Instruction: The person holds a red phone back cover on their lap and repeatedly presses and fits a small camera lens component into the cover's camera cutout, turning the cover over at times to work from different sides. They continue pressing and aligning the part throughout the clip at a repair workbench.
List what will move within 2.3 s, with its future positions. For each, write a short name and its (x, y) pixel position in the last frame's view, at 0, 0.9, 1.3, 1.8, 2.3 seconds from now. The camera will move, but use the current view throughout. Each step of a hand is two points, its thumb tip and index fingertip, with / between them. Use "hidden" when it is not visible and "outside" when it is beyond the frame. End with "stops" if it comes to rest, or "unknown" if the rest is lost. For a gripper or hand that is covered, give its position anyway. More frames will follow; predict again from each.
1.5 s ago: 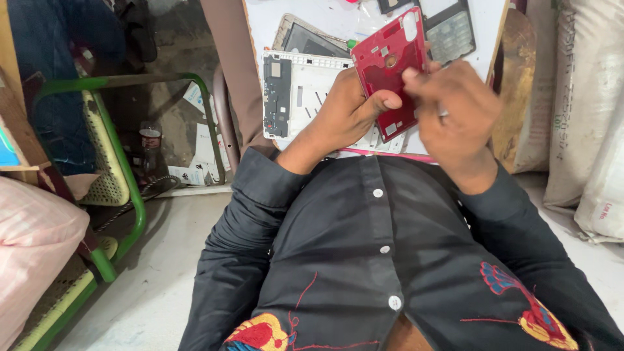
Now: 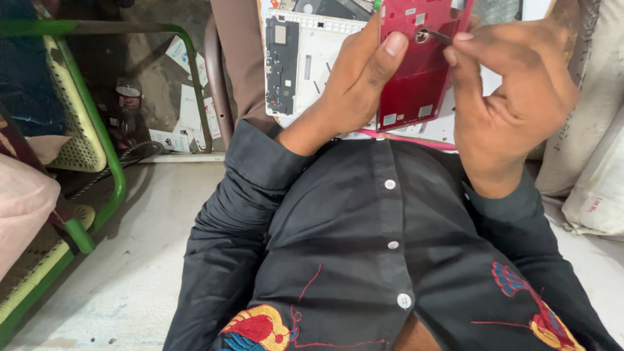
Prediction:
red phone back cover: (417, 57) (422, 65) (424, 65) (430, 61) (430, 58)
left hand: (396, 42)/(421, 15) (403, 45)/(421, 34) (408, 49)/(426, 36) (419, 54)/(430, 36) (423, 53)/(429, 40)
right hand: (455, 57)/(463, 48) (455, 63)/(455, 44) (448, 57)/(449, 47) (454, 54)/(455, 47) (453, 60)/(459, 47)

